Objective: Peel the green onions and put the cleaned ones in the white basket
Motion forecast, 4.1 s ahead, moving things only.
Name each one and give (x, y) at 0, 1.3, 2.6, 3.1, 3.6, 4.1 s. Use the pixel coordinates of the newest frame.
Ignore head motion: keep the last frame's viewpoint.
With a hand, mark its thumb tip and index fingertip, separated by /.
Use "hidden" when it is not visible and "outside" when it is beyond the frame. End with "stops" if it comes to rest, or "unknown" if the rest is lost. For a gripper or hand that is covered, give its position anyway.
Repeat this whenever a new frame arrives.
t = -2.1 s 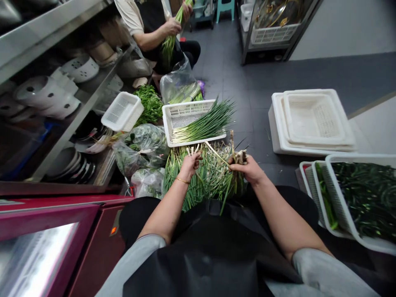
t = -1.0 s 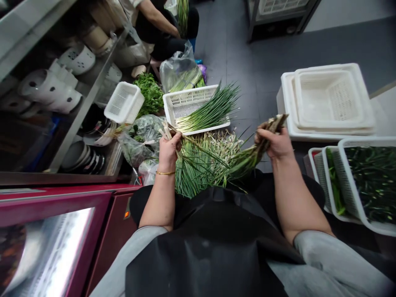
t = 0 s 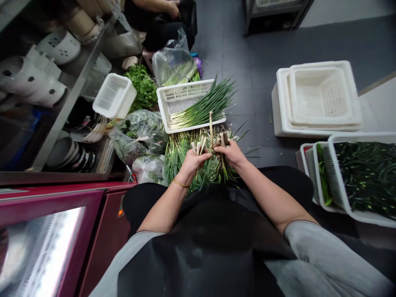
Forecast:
bunch of unpeeled green onions: (224, 157) (226, 153) (233, 149) (252, 143) (229, 152) (241, 146)
left hand: (214, 155)/(208, 153) (214, 155)/(210, 154) (214, 159)/(210, 161) (215, 158)/(212, 159) (213, 155)/(214, 158) (212, 153)/(214, 157)
right hand: (213, 148)/(215, 147) (213, 150)/(217, 149) (222, 141)/(229, 144) (244, 127)/(248, 128) (216, 146)/(216, 145) (229, 135)/(231, 135)

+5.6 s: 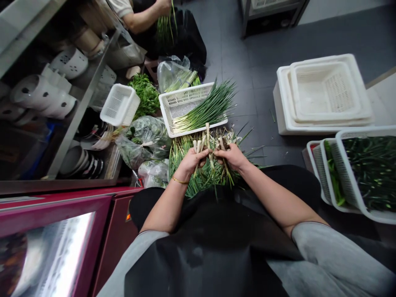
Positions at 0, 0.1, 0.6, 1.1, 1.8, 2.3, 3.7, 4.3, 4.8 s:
bunch of peeled green onions: (198, 159) (199, 160) (196, 172) (186, 176) (199, 170) (186, 164) (197, 157) (200, 160) (200, 160)
bunch of unpeeled green onions: (225, 159) (224, 158) (250, 146) (261, 146) (240, 156) (244, 151) (225, 156) (230, 152) (235, 152)
left hand: (211, 150)/(209, 153) (213, 151)/(211, 154) (210, 169)/(211, 165) (197, 174)/(199, 169) (211, 166)/(207, 172) (189, 151)/(192, 158) (211, 150)/(208, 150) (217, 155)/(212, 155) (216, 157)/(212, 155)
right hand: (213, 153)/(215, 153) (213, 152)/(215, 152) (259, 121)/(259, 124) (267, 119)/(264, 118) (235, 146)/(236, 138) (234, 140)/(233, 133) (214, 153)/(216, 152) (217, 146)/(223, 147) (220, 144)/(226, 145)

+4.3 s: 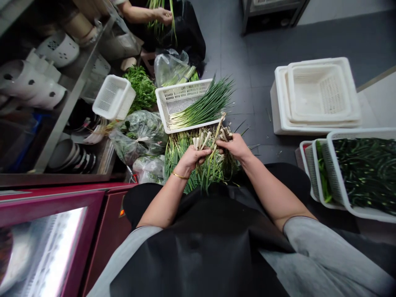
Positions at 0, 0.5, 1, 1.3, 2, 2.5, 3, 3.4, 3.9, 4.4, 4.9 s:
bunch of unpeeled green onions: (226, 148) (231, 149) (223, 148) (226, 150) (220, 151) (230, 146) (220, 152) (224, 146) (235, 146) (239, 140) (237, 140)
left hand: (213, 151)/(208, 152) (213, 154)/(208, 151) (214, 153)/(208, 153) (208, 147)/(206, 144) (213, 153)/(207, 153) (208, 151)/(204, 152) (208, 146)/(206, 144) (215, 148)/(209, 148) (213, 154)/(208, 153) (206, 153)/(204, 152) (212, 156)/(208, 159)
right hand: (214, 142)/(220, 143) (217, 141)/(223, 142) (209, 147)/(213, 146) (213, 146)/(215, 144) (208, 150)/(214, 151) (217, 141)/(220, 138) (211, 152)/(217, 150) (212, 147)/(219, 146) (222, 139)/(227, 141) (230, 126)/(233, 125) (229, 130)/(232, 134)

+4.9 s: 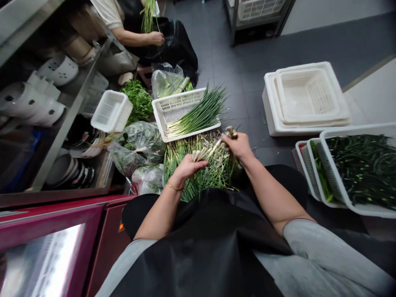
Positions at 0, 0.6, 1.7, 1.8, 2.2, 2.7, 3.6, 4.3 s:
bunch of peeled green onions: (194, 165) (194, 162) (191, 168) (191, 163) (185, 157) (206, 164) (183, 149) (190, 147)
bunch of unpeeled green onions: (231, 145) (219, 154) (226, 149) (223, 150) (228, 148) (228, 150) (213, 156) (214, 158)
left hand: (209, 163)/(205, 166) (208, 159)/(208, 158) (202, 164)/(203, 164) (207, 163)/(208, 159) (196, 151)/(195, 157) (217, 160)/(213, 158) (195, 141)/(188, 143) (201, 139)/(195, 140)
right hand: (223, 136)/(227, 140) (205, 154)/(211, 157) (213, 142)/(218, 144) (210, 146)/(216, 146) (219, 143)/(220, 135) (219, 135)/(222, 131) (203, 150)/(206, 148) (203, 157)/(211, 155)

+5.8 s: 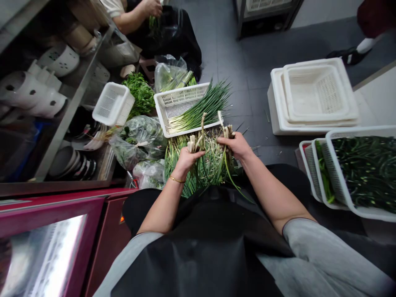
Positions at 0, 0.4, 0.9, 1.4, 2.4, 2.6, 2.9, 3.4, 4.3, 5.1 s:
bunch of peeled green onions: (194, 157) (191, 158) (184, 160) (203, 155) (190, 162) (185, 157) (197, 153) (198, 151) (165, 156) (185, 157)
bunch of unpeeled green onions: (227, 148) (225, 148) (243, 152) (242, 146) (266, 150) (238, 149) (234, 149) (234, 147) hidden (207, 150)
left hand: (207, 153)/(202, 151) (204, 156)/(199, 155) (194, 164)/(191, 160) (216, 150)/(220, 152) (197, 161)/(196, 163) (193, 155)/(192, 156) (209, 148)/(209, 150) (207, 145)/(209, 147) (168, 145)/(171, 147) (196, 148)/(195, 149)
right hand: (214, 141)/(216, 143) (214, 144)/(219, 145) (238, 131)/(241, 132) (232, 134)/(234, 133) (266, 121)/(265, 126) (236, 135)/(238, 133) (221, 139)/(220, 138) (225, 133)/(225, 127) unknown

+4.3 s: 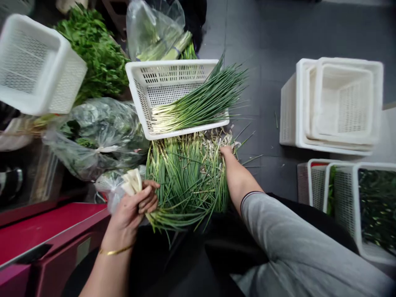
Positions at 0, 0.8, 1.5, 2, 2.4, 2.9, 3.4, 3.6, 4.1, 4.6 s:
bunch of peeled green onions: (148, 210) (190, 227) outside outside outside outside outside outside outside outside
bunch of unpeeled green onions: hidden (236, 224) outside outside outside outside outside outside outside (284, 296)
left hand: (152, 185)/(158, 185) (215, 223)/(207, 206) outside outside outside/(202, 296) outside/(215, 288) outside/(214, 284) outside/(214, 288) outside/(204, 291) outside/(199, 284)

